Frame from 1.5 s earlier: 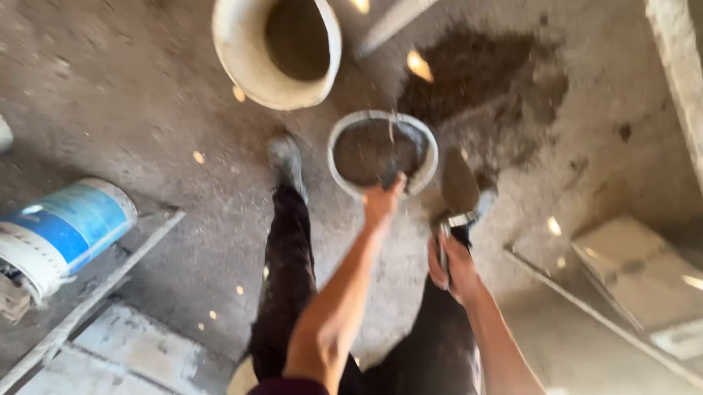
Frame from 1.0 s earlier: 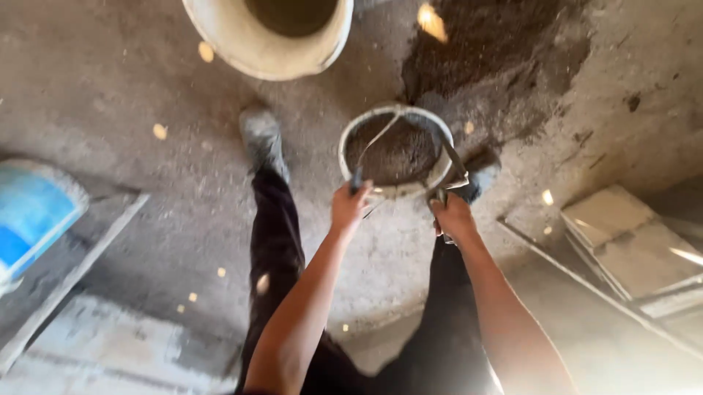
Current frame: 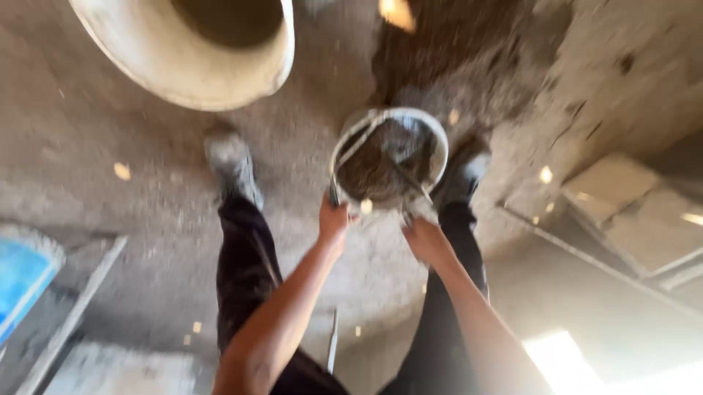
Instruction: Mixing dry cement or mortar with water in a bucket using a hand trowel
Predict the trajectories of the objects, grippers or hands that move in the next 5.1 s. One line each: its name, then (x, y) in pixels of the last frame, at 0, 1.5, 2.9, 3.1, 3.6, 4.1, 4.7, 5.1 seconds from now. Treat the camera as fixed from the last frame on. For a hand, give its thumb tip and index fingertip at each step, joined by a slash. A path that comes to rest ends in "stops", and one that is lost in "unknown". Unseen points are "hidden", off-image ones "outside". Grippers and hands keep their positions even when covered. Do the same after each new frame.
metal hand trowel: (411, 187) (401, 159) (441, 209) (409, 172) (406, 168) (415, 160) (397, 164) (412, 237)
right hand: (403, 221)/(409, 227) (390, 202)/(401, 205) (417, 220)/(422, 230) (387, 196)/(384, 208) (391, 197)/(393, 210) (399, 188)/(408, 193) (385, 195)/(391, 195) (426, 265)/(434, 264)

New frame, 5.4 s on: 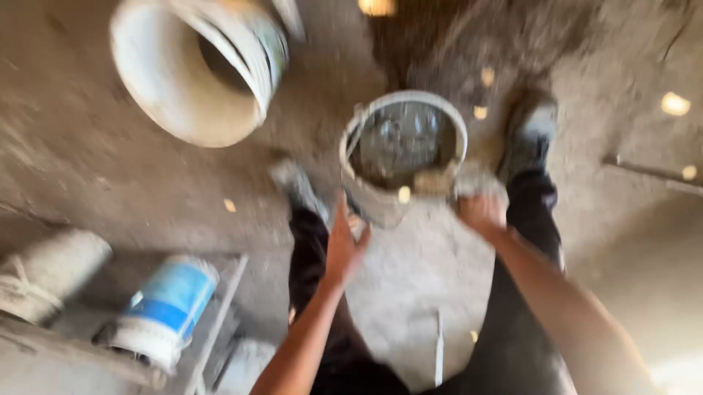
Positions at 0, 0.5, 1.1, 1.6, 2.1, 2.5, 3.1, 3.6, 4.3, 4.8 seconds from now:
small mortar bucket with wire handle: (402, 151) (407, 149) (410, 135) (399, 173) (383, 168) (389, 170) (391, 160) (390, 155) (388, 161) (382, 152)
metal hand trowel: (439, 182) (438, 164) (540, 190) (564, 225) (559, 229) (548, 232) (550, 228) (553, 241) stops
left hand: (361, 214)/(339, 181) (385, 221)/(396, 192) (425, 186)/(425, 197) (430, 233)/(412, 229) (421, 219)/(404, 220) (419, 210)/(404, 216) (421, 219)/(409, 219) (413, 213)/(401, 217) (417, 203)/(403, 210) (414, 200)/(401, 208)
right hand: (456, 185)/(468, 182) (414, 172)/(435, 171) (502, 232)/(514, 256) (512, 258)/(520, 293) (505, 269)/(514, 302) (497, 273)/(509, 306) (504, 278)/(516, 309) (508, 286)/(519, 320) (508, 285)/(519, 318) (505, 292)/(517, 329)

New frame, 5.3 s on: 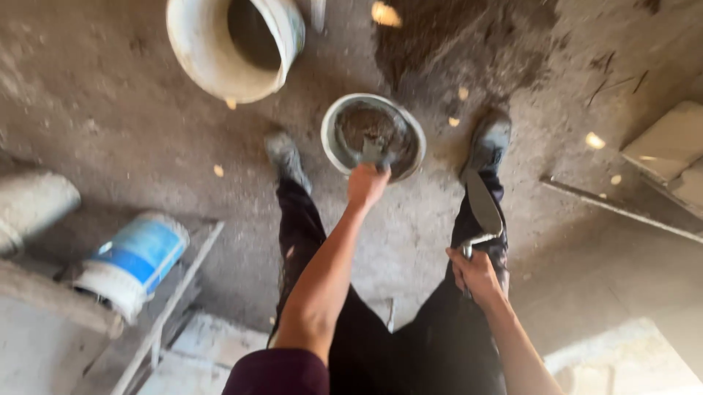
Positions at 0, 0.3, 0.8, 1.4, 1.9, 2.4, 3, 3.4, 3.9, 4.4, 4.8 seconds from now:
small mortar bucket with wire handle: (372, 138) (380, 142) (384, 142) (382, 136) (388, 136) (376, 128) (383, 131) (391, 137) (384, 133) (379, 139) (381, 141)
metal hand trowel: (482, 215) (454, 203) (417, 138) (429, 162) (414, 163) (395, 146) (396, 146) (412, 139) (412, 138) (418, 141) (406, 180)
left hand: (392, 173)/(380, 182) (379, 162)/(382, 172) (338, 164)/(332, 163) (342, 163)/(341, 158) (349, 164)/(346, 157) (338, 161)/(337, 157) (344, 156)/(342, 153) (346, 162)/(345, 157) (341, 161)/(339, 156) (338, 164)/(333, 159) (332, 157)/(332, 155)
right hand: (449, 249)/(456, 278) (443, 242)/(448, 253) (400, 158)/(413, 171) (413, 185)/(422, 198) (397, 195)/(409, 204) (403, 180)/(416, 181) (406, 173)/(418, 172) (404, 177)/(412, 180) (399, 159)/(401, 172) (404, 170)/(407, 184) (405, 221)/(418, 221)

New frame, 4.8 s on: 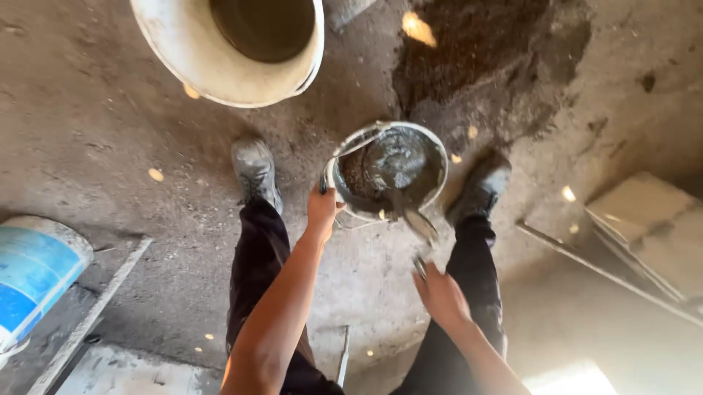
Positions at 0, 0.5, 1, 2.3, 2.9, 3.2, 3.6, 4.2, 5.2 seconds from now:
small mortar bucket with wire handle: (387, 172) (398, 170) (393, 175) (394, 173) (394, 174) (398, 164) (397, 166) (401, 169) (395, 195)
metal hand trowel: (416, 223) (384, 238) (423, 207) (426, 176) (410, 159) (397, 170) (412, 164) (403, 200) (489, 241)
left hand: (332, 186)/(327, 181) (335, 186)/(317, 181) (353, 210)/(330, 194) (347, 232)/(367, 202) (357, 229)/(376, 198) (351, 231)/(366, 198) (351, 233)/(367, 201) (348, 227)/(371, 209) (433, 226)/(411, 241)
right hand: (414, 271)/(425, 270) (413, 247)/(418, 249) (406, 239)/(406, 252) (412, 213)/(424, 213) (417, 206)/(426, 196) (414, 213)/(420, 213) (394, 200)/(403, 204) (411, 236)/(422, 236) (461, 283)/(471, 306)

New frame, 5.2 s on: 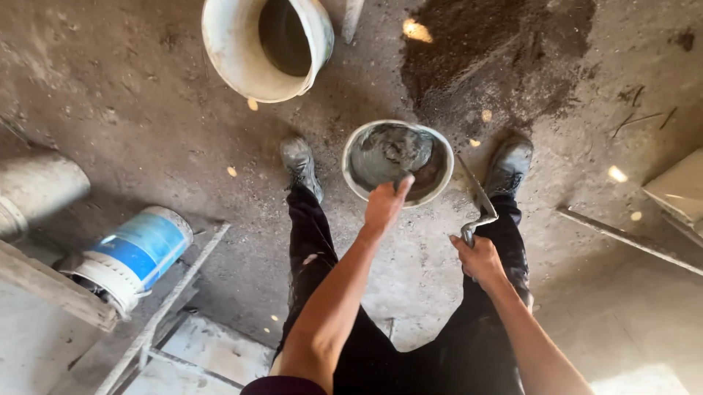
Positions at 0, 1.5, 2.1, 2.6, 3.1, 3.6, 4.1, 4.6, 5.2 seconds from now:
metal hand trowel: (479, 199) (417, 173) (427, 177) (437, 189) (433, 195) (422, 180) (408, 170) (419, 146) (441, 169)
left hand: (414, 180)/(404, 197) (356, 169)/(353, 162) (358, 179)/(358, 174) (361, 178)/(357, 170) (365, 179)/(361, 172) stops
right hand: (454, 237)/(463, 258) (402, 196)/(418, 198) (406, 196)/(419, 201) (418, 208)/(433, 209) (418, 215)/(434, 210) (428, 215)/(435, 212) (405, 200)/(412, 201) (414, 171)/(426, 176) (425, 194)/(435, 195)

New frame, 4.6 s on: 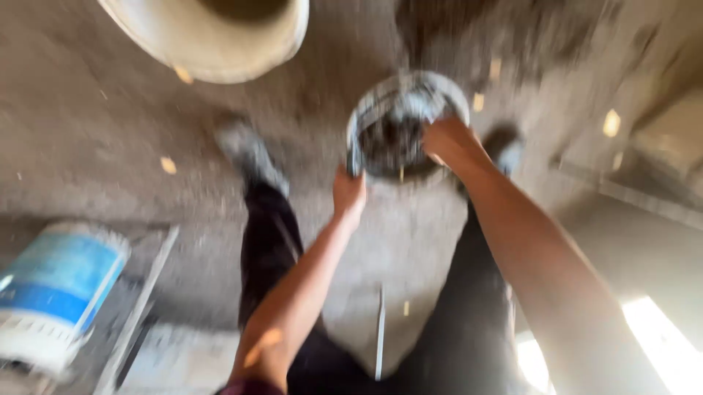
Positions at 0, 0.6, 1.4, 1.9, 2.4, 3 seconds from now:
metal hand trowel: (423, 115) (447, 140) (409, 152) (411, 136) (428, 114) (414, 114)
left hand: (361, 171)/(354, 164) (365, 171)/(358, 166) (373, 183)/(366, 177) (370, 178)/(363, 171) (369, 172)/(358, 163) (372, 174)/(365, 164)
right hand: (421, 148)/(434, 151) (433, 172)/(442, 171) (400, 197)/(406, 204) (413, 177)/(418, 174) (420, 157)/(429, 157) (425, 164)/(425, 164)

